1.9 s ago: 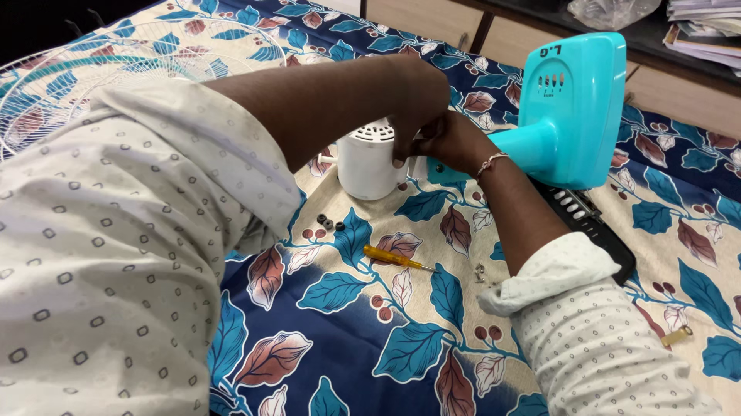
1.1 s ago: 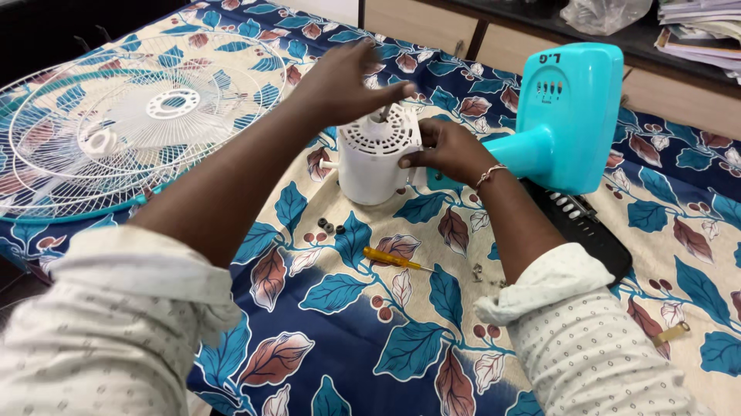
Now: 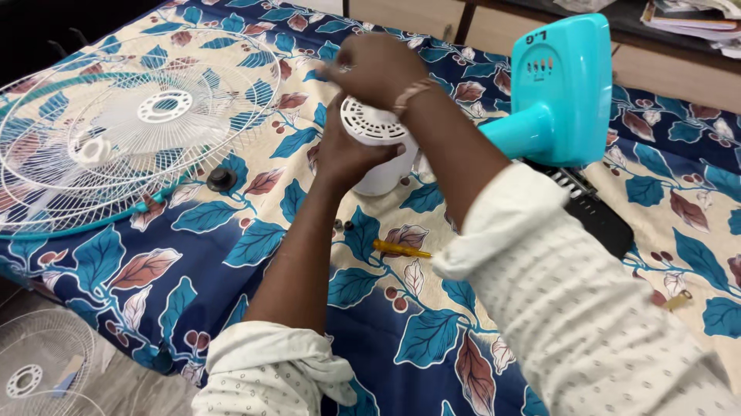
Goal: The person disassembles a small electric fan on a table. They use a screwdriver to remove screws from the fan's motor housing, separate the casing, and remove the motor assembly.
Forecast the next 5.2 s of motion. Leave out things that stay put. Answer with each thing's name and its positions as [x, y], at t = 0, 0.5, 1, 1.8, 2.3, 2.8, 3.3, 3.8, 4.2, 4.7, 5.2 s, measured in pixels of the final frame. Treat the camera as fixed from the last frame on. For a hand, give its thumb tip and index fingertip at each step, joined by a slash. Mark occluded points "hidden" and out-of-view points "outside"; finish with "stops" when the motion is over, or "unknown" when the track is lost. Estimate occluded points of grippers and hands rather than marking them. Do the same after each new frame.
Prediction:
white round perforated motor cover: [374, 121] [377, 129] [377, 127] [386, 119] [406, 80] [339, 149] [266, 197] [269, 206] [263, 205] stops
white cylindrical motor housing: [381, 164] [376, 168] [375, 166] [374, 163] [375, 151] [361, 191] [364, 158] [366, 163] [369, 162] [377, 169] [366, 157]
turquoise fan stand: [552, 102] [552, 102] [552, 102] [552, 102] [552, 102] [552, 102] [552, 102] [569, 123] [583, 134] [590, 147] [583, 129]
metal fan motor with shaft: hidden hidden hidden hidden [365, 131] [365, 133] [364, 135] [367, 142] [367, 162] [373, 182] [377, 167]
left hand: [401, 151]/[350, 86] [392, 156]/[351, 103] [390, 151]/[353, 107] [389, 154]/[349, 114] [388, 161]/[343, 104] [319, 147]/[320, 131] [239, 194]/[229, 182] [256, 209]/[251, 190] [337, 182]/[329, 183] [360, 183]/[341, 177] [363, 184]/[333, 159]
right hand: [322, 73]/[348, 67] [330, 111]/[349, 100] [325, 122]/[360, 105] [335, 72]/[367, 83] [428, 4]/[439, 57] [339, 98]/[360, 127] [378, 154]/[387, 142] [378, 109]/[388, 89] [387, 141]/[388, 143] [376, 191]/[380, 174] [384, 192]/[377, 178]

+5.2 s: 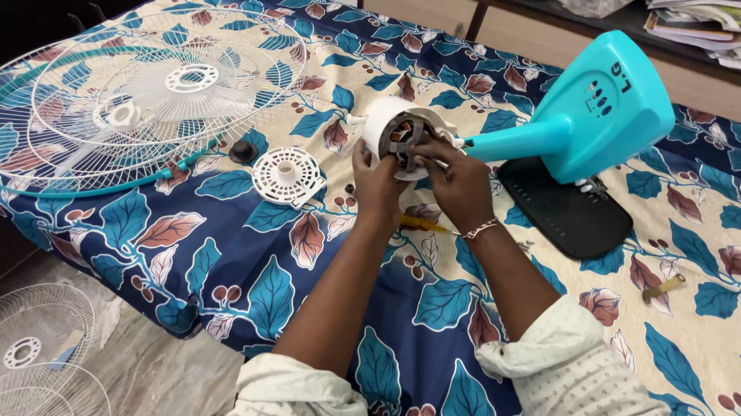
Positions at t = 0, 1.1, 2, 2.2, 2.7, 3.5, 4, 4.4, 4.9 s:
white cylindrical motor housing: [397, 133] [411, 126] [433, 122] [423, 125] [416, 118] [428, 133] [372, 116] stops
turquoise fan stand: [593, 118] [550, 64] [538, 51] [534, 51] [531, 54] [515, 41] [510, 45] [504, 46] [510, 60]
metal fan motor with shaft: [409, 141] [447, 129] [481, 128] [472, 126] [465, 124] [479, 141] [462, 142] [462, 156] [462, 163]
left hand: [393, 157]/[362, 135] [376, 120]/[365, 121] [399, 123]/[385, 120] [393, 121]/[394, 119] [384, 116]/[386, 120] [410, 129]/[379, 110] [353, 107]/[316, 109] [349, 119]/[317, 102] [370, 131]/[343, 93]
right hand: [418, 162]/[412, 149] [469, 126]/[469, 120] [505, 118]/[498, 114] [502, 119]/[494, 114] [488, 118]/[482, 113] [517, 128]/[510, 125] [526, 128]/[522, 126] [525, 138]/[520, 135] [513, 157]/[514, 156]

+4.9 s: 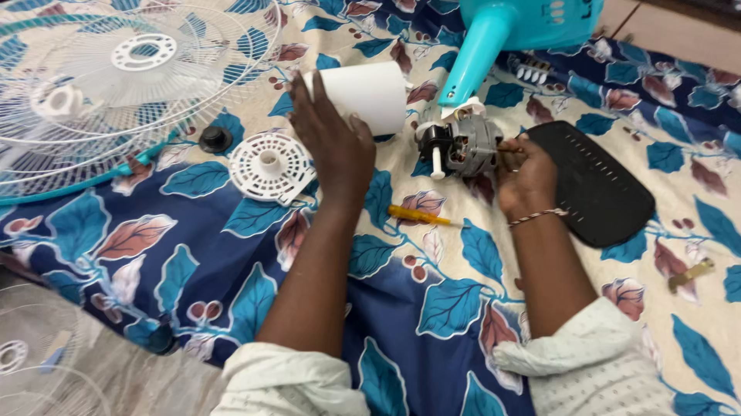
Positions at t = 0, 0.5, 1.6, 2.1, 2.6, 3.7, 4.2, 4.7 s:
turquoise fan stand: [519, 21] [520, 94] [608, 111] [628, 134] stops
metal fan motor with shaft: [463, 146] [452, 152] [450, 153] [444, 156] [437, 155] [434, 144] stops
left hand: [353, 118]/[315, 75] [438, 163]/[416, 141] [434, 172]/[421, 176] [437, 177]/[423, 181] [439, 176]/[423, 190] [427, 159]/[407, 173] [411, 157]/[396, 176] [412, 168]/[421, 174]
right hand: [521, 137]/[523, 136] [473, 126]/[460, 111] [439, 159]/[443, 122] [437, 155]/[432, 129] [439, 153]/[429, 133] [436, 151]/[432, 130] stops

